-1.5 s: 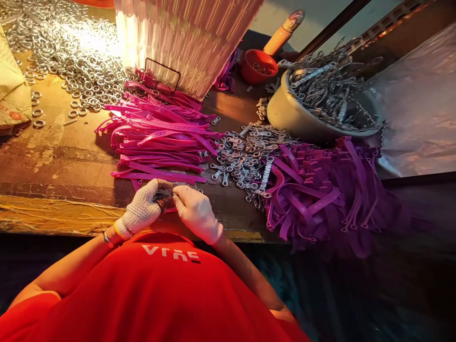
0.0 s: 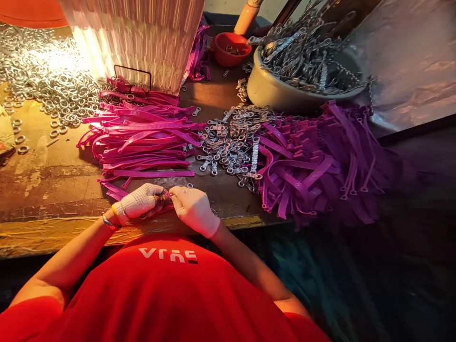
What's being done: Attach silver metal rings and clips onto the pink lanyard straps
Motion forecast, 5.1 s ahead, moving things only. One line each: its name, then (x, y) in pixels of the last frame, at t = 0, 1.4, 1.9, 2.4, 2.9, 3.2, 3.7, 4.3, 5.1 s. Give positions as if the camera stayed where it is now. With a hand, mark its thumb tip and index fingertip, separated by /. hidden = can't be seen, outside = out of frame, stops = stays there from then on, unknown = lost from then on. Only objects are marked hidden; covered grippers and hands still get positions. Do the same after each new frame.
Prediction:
bunch of silver rings: (158, 202) (162, 200) (142, 201) (155, 210) (155, 211) (151, 208) (151, 212) (168, 189) (160, 194)
pink lanyard strap: (118, 193) (114, 202) (112, 214) (112, 214) (112, 214) (112, 214) (112, 214) (112, 214) hidden
pink lanyard strap: hidden (154, 174) (154, 174) (154, 174) (154, 174) (154, 174) (154, 174) (154, 174) (133, 174)
silver metal clip: (168, 194) (167, 196) (186, 199) (186, 199) hidden hidden hidden hidden hidden
silver metal clip: hidden hidden hidden (201, 159) (169, 189) (172, 188) (165, 193) (182, 186) (167, 187)
left hand: (163, 203)/(161, 207) (172, 200)/(162, 206) (151, 183)/(157, 190) (169, 192)/(168, 201) (169, 192)/(171, 195) (161, 195)/(164, 191) (161, 197)/(159, 204) (173, 185)/(175, 189) (169, 191)/(164, 200)
right hand: (172, 195)/(171, 194) (170, 201)/(175, 198) (199, 174)/(202, 172) (202, 162)/(198, 164) (167, 194)/(164, 182) (170, 188)/(173, 179) (164, 194)/(160, 184) (185, 188)/(182, 192) (176, 189)/(171, 187)

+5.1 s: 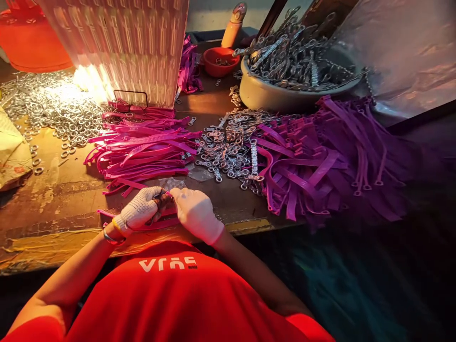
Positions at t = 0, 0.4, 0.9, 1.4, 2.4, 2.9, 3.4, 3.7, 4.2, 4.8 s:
bunch of silver rings: (160, 203) (158, 214) hidden hidden (148, 204) hidden hidden hidden hidden hidden
pink lanyard strap: (135, 185) (139, 188) (157, 204) (151, 214) (151, 214) (151, 214) (151, 214) hidden hidden hidden
pink lanyard strap: hidden hidden hidden hidden hidden (173, 135) (146, 147) (161, 172) (159, 177) (150, 207)
silver metal clip: (170, 196) (171, 205) (183, 204) (191, 207) hidden hidden hidden hidden hidden hidden
silver metal clip: hidden hidden hidden (214, 173) (154, 197) (183, 173) (178, 178) (166, 195) (167, 206) (179, 200)
left hand: (169, 200)/(165, 208) (166, 212)/(165, 219) (140, 209)/(146, 209) unknown
right hand: (176, 197)/(172, 195) (172, 213)/(170, 200) (175, 213)/(183, 207) (216, 177)/(218, 173) (161, 201)/(162, 202) (183, 178)/(180, 181) (178, 180)/(169, 172) (171, 195)/(168, 189) (170, 210)/(169, 199) (180, 206)/(190, 202)

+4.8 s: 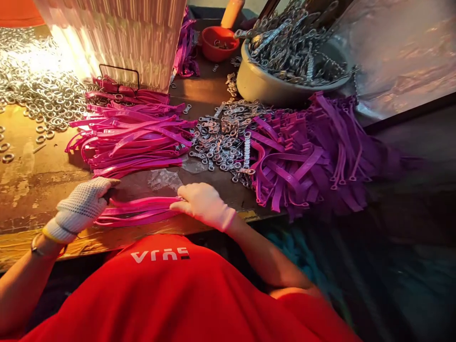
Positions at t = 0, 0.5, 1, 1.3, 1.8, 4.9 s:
bunch of silver rings: hidden (138, 209) (141, 216) (143, 221) (139, 222) hidden
pink lanyard strap: (142, 201) (160, 204) hidden hidden hidden hidden
silver metal clip: (174, 194) (184, 189) hidden hidden hidden hidden
silver metal clip: hidden hidden (154, 196) (163, 192) (152, 198) hidden
left hand: (118, 195)/(124, 190) (152, 184)/(164, 189) unknown
right hand: (173, 199)/(183, 195) (198, 156)/(195, 155) (153, 195)/(146, 189) (159, 194)/(157, 188) (155, 199)/(147, 192) (154, 197)/(159, 192)

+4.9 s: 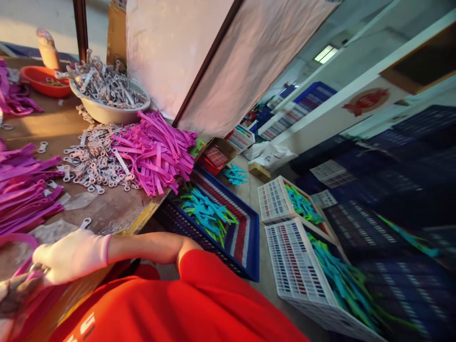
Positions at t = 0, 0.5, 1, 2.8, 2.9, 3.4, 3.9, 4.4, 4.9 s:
bunch of silver rings: hidden hidden outside outside outside outside outside outside (10, 322)
pink lanyard strap: (18, 238) (11, 243) (18, 298) hidden hidden hidden hidden hidden hidden
silver metal clip: hidden hidden hidden (10, 322) (10, 317) (29, 285) (24, 275) (28, 291) (40, 271)
right hand: (32, 288)/(41, 272) (46, 278)/(56, 266) (82, 196)/(83, 193) (45, 303)/(16, 320) (42, 301)/(17, 315) (28, 279)/(31, 269) (8, 286)/(11, 276) (36, 280)/(21, 285) (40, 275)/(47, 274)

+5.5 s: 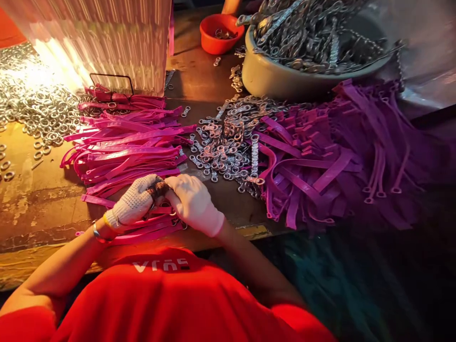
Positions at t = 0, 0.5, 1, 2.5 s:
pink lanyard strap: hidden (176, 158) (149, 156) (135, 217)
silver metal clip: (164, 187) (185, 169) (173, 187) (166, 219)
left hand: (167, 187)/(161, 196) (174, 159)/(179, 151) (164, 172)/(164, 179) (116, 217)/(123, 215)
right hand: (167, 191)/(165, 187) (190, 175)/(184, 170) (178, 190)/(169, 181) (162, 227)/(170, 221)

